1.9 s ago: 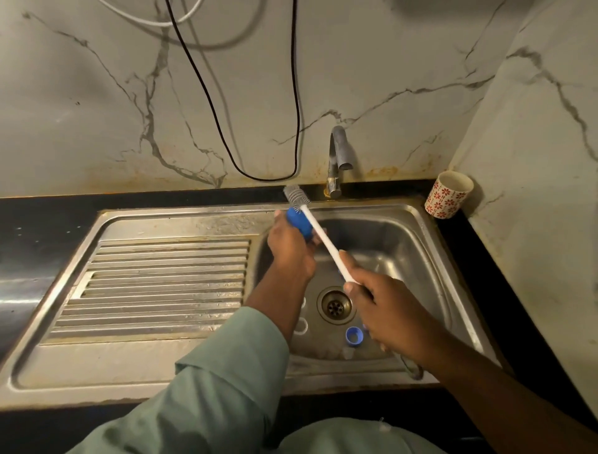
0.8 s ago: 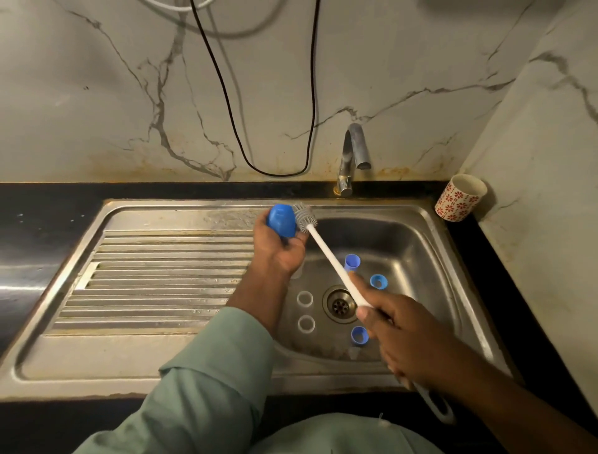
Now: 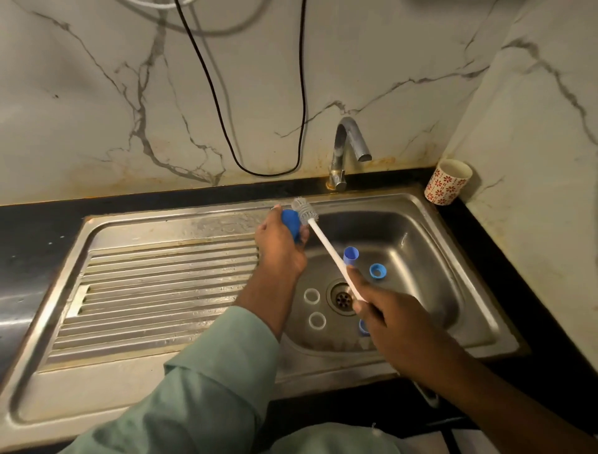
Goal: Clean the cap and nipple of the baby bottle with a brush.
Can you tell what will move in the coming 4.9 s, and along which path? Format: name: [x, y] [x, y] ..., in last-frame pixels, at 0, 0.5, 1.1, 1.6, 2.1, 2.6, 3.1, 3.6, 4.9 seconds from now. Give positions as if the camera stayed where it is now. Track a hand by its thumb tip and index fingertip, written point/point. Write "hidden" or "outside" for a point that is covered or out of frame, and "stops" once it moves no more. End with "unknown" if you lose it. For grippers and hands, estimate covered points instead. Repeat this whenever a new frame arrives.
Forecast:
white bottle brush with grey grip: [358, 294] [401, 301] [448, 256] [455, 259] [441, 270] [412, 273] [397, 274] [393, 273] [387, 248]
translucent blue bottle cap: [291, 224] [329, 234] [375, 270] [400, 290] stops
opaque light blue bottle cap: [350, 256] [350, 256] [350, 256] [350, 256] [351, 241] [323, 236] [316, 221] [305, 220] [284, 227]
left hand: [285, 206]/[285, 215] [331, 212]/[318, 219] [392, 286]/[398, 273] [400, 266]/[386, 262] [361, 239]/[355, 241] [324, 234]/[315, 231] [308, 224]/[316, 220] [293, 206]/[314, 211] [275, 206]/[283, 204]
right hand: [349, 294]/[341, 255] [392, 303]/[380, 269] [446, 260]/[439, 237] [452, 267]/[447, 243] [441, 281]/[431, 254] [418, 279]/[399, 259] [405, 276]/[392, 271] [401, 277]/[380, 260] [398, 257]/[409, 264]

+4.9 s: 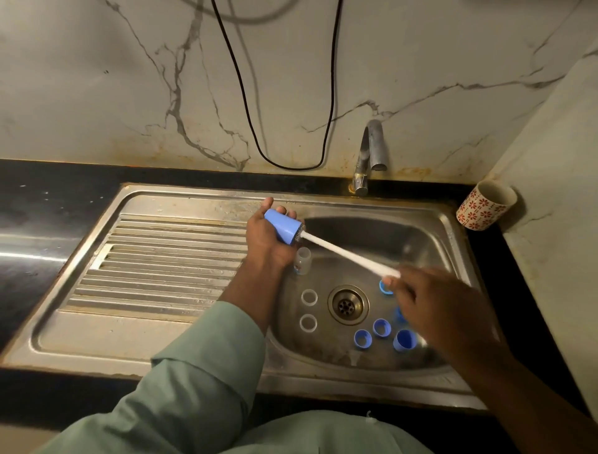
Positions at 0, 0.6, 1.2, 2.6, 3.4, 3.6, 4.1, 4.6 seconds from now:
white bottle brush with grey grip: [378, 269] [375, 270] [371, 291] [373, 304] [360, 297] [348, 293] [353, 283] [356, 290]
opaque light blue bottle cap: [283, 226] [288, 229] [291, 226] [309, 230] [301, 230] [302, 236] [296, 213] [291, 206]
left hand: [276, 203]/[286, 202] [276, 205]/[281, 202] [262, 195]/[277, 205] [282, 204]/[301, 227] [300, 211]/[304, 216] [287, 214]/[301, 222] [302, 196]/[293, 207] [302, 194]/[287, 203]
right hand: [387, 281]/[400, 290] [384, 271]/[394, 291] [380, 300]/[403, 326] [383, 319]/[397, 348] [370, 320]/[362, 294] [355, 313]/[347, 286] [360, 301]/[356, 278] [361, 311]/[353, 292]

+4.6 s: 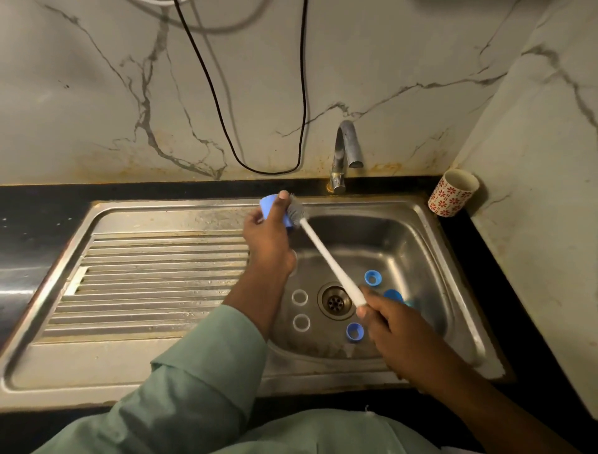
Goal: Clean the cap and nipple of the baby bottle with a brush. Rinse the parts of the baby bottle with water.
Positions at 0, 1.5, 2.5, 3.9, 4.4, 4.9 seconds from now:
white bottle brush with grey grip: [348, 283] [354, 284] [375, 286] [375, 302] [412, 295] [403, 309]
opaque light blue bottle cap: [276, 210] [291, 212] [310, 222] [309, 224] [340, 254] hidden
left hand: [286, 196]/[271, 206] [281, 196]/[288, 205] [314, 202]/[314, 208] [298, 204]/[307, 216] [347, 253]/[330, 247] [354, 265]/[354, 255]
right hand: [355, 302]/[346, 285] [358, 302]/[348, 293] [383, 306]/[372, 301] [392, 318]/[381, 302] [421, 307]/[415, 287] [414, 322]/[405, 296]

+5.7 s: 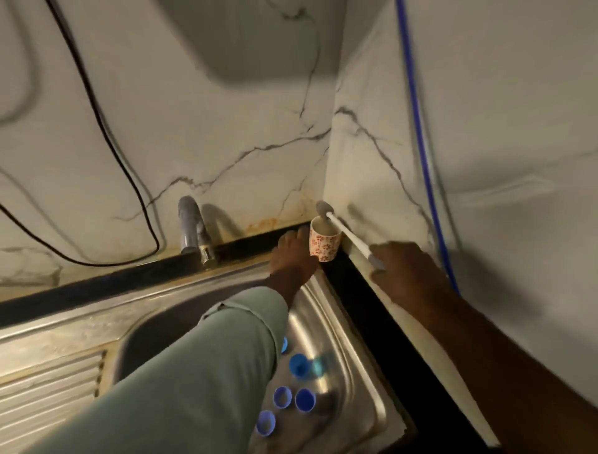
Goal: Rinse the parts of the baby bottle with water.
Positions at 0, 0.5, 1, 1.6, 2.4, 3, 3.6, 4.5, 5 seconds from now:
white bottle brush with grey grip: [363, 247] [339, 231] [346, 231] stops
clear baby bottle with printed design: [172, 359] [172, 359] [172, 359] [172, 359] [219, 312] [215, 325] [221, 328] [224, 346] [231, 339]
metal faucet handle: [208, 256] [208, 256] [208, 256] [208, 256] [205, 236] [203, 257] stops
left hand: [316, 255]/[305, 229] [298, 267]/[287, 230] [210, 322]/[211, 288] [139, 369]/[138, 338] [213, 252]/[209, 247] [194, 264]/[191, 270] [193, 268]/[193, 270] [196, 264]/[187, 265] [199, 260]/[190, 264]
right hand: [369, 270]/[368, 260] [355, 242]/[354, 228] [253, 294]/[247, 291] [175, 369]/[175, 358] [207, 327]/[212, 301] [203, 340]/[209, 320] [207, 335]/[216, 314] [212, 334]/[214, 346] [222, 329]/[219, 336]

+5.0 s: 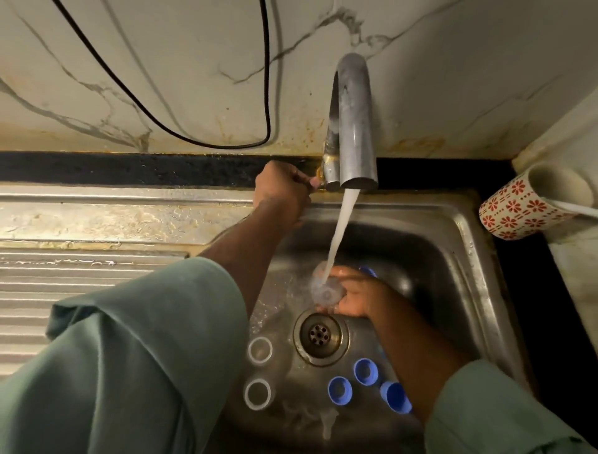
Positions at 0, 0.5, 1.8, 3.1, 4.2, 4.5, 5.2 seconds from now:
clear baby bottle with printed design: [326, 288] [319, 286] [341, 287] [330, 285] [348, 288] [338, 301] [313, 288]
right hand: [318, 272]/[313, 279] [319, 292]/[298, 273] [347, 306]/[339, 270] [318, 301]/[333, 262] [361, 273]/[338, 289] [354, 291]/[335, 297] [315, 299]/[303, 268]

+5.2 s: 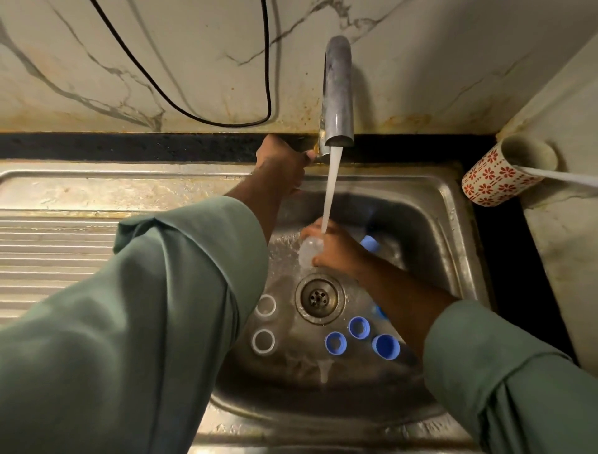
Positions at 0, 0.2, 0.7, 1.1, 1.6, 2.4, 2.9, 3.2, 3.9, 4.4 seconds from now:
clear baby bottle with printed design: [311, 253] [308, 248] [324, 254] [339, 240] [332, 274] [226, 244] [147, 218] [144, 217] [139, 216] [139, 216]
small clear bottle nipple: [265, 305] [265, 305] [265, 305] [265, 305] [265, 305] [265, 305] [265, 305] [265, 305] [263, 305] [289, 277]
metal faucet handle: [317, 150] [317, 150] [325, 139] [326, 145] stops
left hand: [312, 153]/[300, 157] [310, 153]/[301, 160] [322, 145]/[316, 141] [270, 233]/[272, 217] [261, 283]/[259, 231] [163, 273]/[166, 221] [139, 274]/[143, 228] [143, 268]/[142, 235] [174, 294]/[191, 270] [244, 237]/[255, 223]
right hand: [313, 262]/[302, 235] [307, 262]/[302, 225] [320, 246]/[317, 258] [341, 257]/[335, 220] [344, 268]/[344, 239] [219, 265]/[218, 212] [154, 226]/[129, 187] [152, 226]/[127, 183] [242, 306]/[260, 274] [280, 294]/[284, 265]

